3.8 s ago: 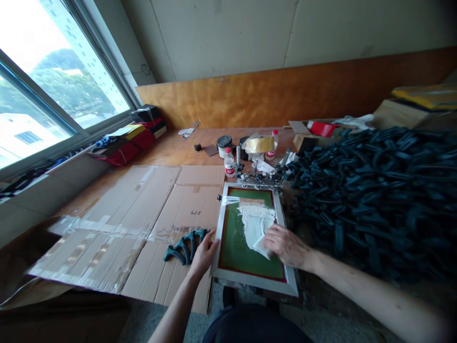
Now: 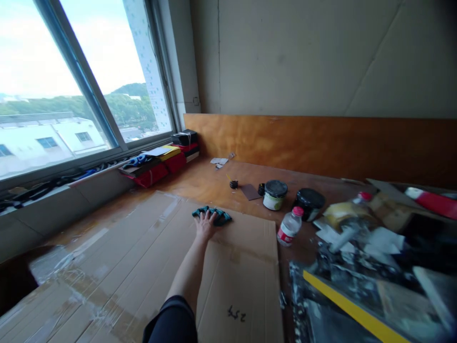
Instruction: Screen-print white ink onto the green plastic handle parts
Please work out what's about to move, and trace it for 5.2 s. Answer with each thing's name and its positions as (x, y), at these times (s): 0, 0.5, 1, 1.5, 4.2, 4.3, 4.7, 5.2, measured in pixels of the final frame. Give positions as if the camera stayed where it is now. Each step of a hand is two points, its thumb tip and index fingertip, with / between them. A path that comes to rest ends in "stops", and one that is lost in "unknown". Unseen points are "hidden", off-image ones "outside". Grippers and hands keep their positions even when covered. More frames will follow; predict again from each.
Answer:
hinged printing screen with green mesh: (371, 310) (371, 310) outside outside outside outside outside outside
small ink squeegee: (437, 291) (437, 291) (437, 291) outside outside outside hidden hidden
bunch of green plastic handles: (213, 216) (219, 226) stops
left hand: (219, 229)/(217, 214) (317, 335)/(299, 300) unknown

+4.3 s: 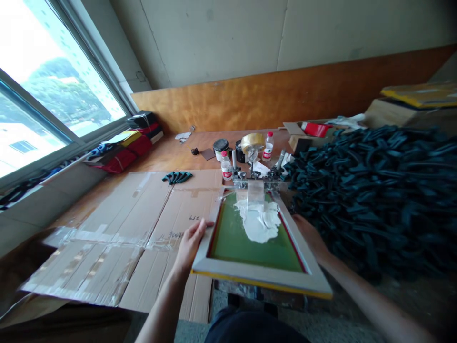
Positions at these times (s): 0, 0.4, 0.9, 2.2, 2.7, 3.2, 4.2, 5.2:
hinged printing screen with green mesh: (254, 235) (251, 239) (251, 239) (259, 173) (259, 173) (254, 237) (251, 240) (264, 172)
small ink squeegee: (256, 193) (254, 218) (262, 249) hidden hidden (257, 196) (261, 234) hidden
green plastic handle: hidden hidden hidden hidden (268, 231) hidden hidden (226, 249)
left hand: (206, 220)/(213, 220) (216, 241)/(212, 232) (217, 240)/(213, 232) unknown
right hand: (286, 223)/(278, 217) (257, 224)/(255, 225) (264, 244)/(260, 248) (304, 219)/(295, 217) (270, 230)/(268, 226) (286, 219)/(279, 217) (259, 235)/(255, 232) (261, 236)/(260, 239)

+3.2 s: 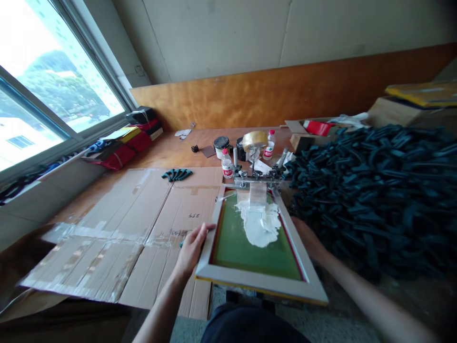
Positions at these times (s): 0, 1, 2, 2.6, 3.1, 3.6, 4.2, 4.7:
hinged printing screen with green mesh: (255, 236) (251, 239) (267, 171) (267, 171) (259, 231) (252, 237) (251, 239) (266, 189)
small ink squeegee: (258, 194) (262, 233) hidden hidden (258, 188) (258, 236) (260, 240) (259, 171)
green plastic handle: hidden hidden (226, 247) (185, 257) (184, 255) stops
green plastic handle: hidden hidden hidden (268, 228) hidden hidden hidden (260, 234)
left hand: (207, 224)/(214, 223) (216, 238)/(213, 229) (225, 243)/(233, 251) (195, 220)/(195, 231) (202, 213)/(214, 216) (218, 239)/(215, 230) (218, 238)/(215, 230) (197, 181)/(210, 184)
right hand: (287, 218)/(280, 217) (260, 234)/(256, 231) (263, 236)/(261, 238) (280, 234)/(270, 224) (290, 216)/(282, 212) (268, 236)/(262, 239) (263, 240)/(257, 238) unknown

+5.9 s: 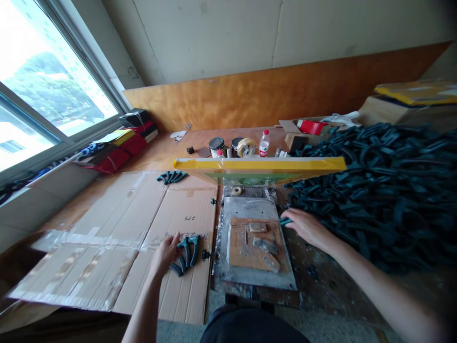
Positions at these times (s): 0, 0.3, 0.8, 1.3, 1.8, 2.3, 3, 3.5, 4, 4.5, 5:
hinged printing screen with green mesh: (256, 172) (258, 171) (250, 238) (247, 238) (247, 240) (256, 180) (255, 172) (255, 172) (252, 233) (247, 239) (245, 240)
small ink squeegee: (250, 172) (250, 172) (250, 172) (252, 241) (255, 235) (249, 167) (249, 167) (249, 167) (249, 167) (251, 246) (257, 238)
green plastic handle: (287, 221) (255, 240) hidden hidden hidden (257, 236) (165, 275) (158, 279) stops
left hand: (181, 232)/(181, 244) (185, 168)/(192, 175) (203, 224)/(208, 224) (213, 241)/(209, 232) (213, 239)/(209, 231) (188, 180)/(204, 184) (178, 265)/(183, 270) (176, 234)/(180, 244) (195, 220)/(206, 220) (211, 245)/(209, 236) (210, 244)/(208, 235)
right hand: (289, 223)/(283, 222) (249, 238)/(245, 240) (281, 204)/(277, 197) (262, 236)/(257, 241) (254, 237)/(249, 235) (267, 224)/(274, 224) (294, 231)/(287, 233) (279, 232)/(263, 224) unknown

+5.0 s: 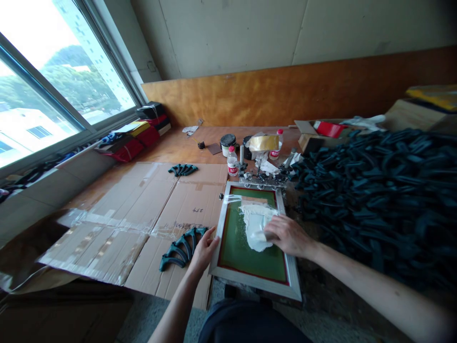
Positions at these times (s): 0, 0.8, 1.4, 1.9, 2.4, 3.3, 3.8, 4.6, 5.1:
hinged printing screen with green mesh: (253, 236) (270, 166) (270, 166) (270, 166) (270, 166) (270, 166) (270, 166) (256, 235) (252, 235)
small ink squeegee: (268, 233) hidden hidden (267, 164) (267, 164) (267, 164) (267, 164) (267, 164) (270, 238)
bunch of green plastic handles: hidden (172, 250) (184, 243) (176, 184) stops
green plastic handle: hidden (263, 232) (262, 232) (262, 227) (262, 221) (216, 228) (191, 232) (189, 239) (189, 239)
left hand: (219, 236)/(215, 228) (209, 184)/(212, 181) (198, 248)/(190, 242) (184, 193)/(181, 187) (198, 197)/(199, 199) unknown
right hand: (266, 234)/(263, 233) (271, 235)/(275, 238) (273, 238)/(274, 237) unknown

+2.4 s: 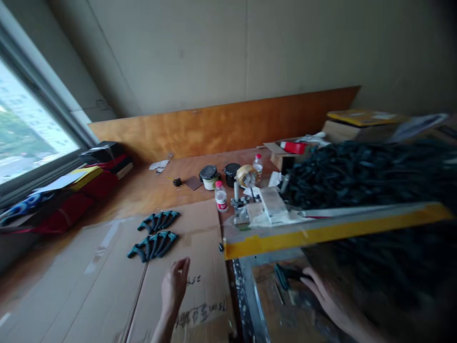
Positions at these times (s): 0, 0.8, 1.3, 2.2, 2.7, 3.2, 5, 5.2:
hinged printing screen with green mesh: (321, 229) (321, 229) (321, 229) (299, 312) (287, 305) (299, 315) (319, 225) (323, 323)
small ink squeegee: (272, 204) (272, 204) (272, 204) (272, 204) (319, 311) (284, 254) hidden (272, 229)
green plastic handle: (289, 276) (236, 316) outside outside stops
green plastic handle: hidden hidden (304, 288) hidden hidden hidden hidden outside
right hand: (305, 281)/(304, 283) (353, 257)/(342, 257) (305, 295)/(290, 281) (297, 250)/(291, 229) (316, 311)/(315, 321) (285, 261)/(272, 243) (295, 295)/(288, 299) (318, 256)/(308, 253)

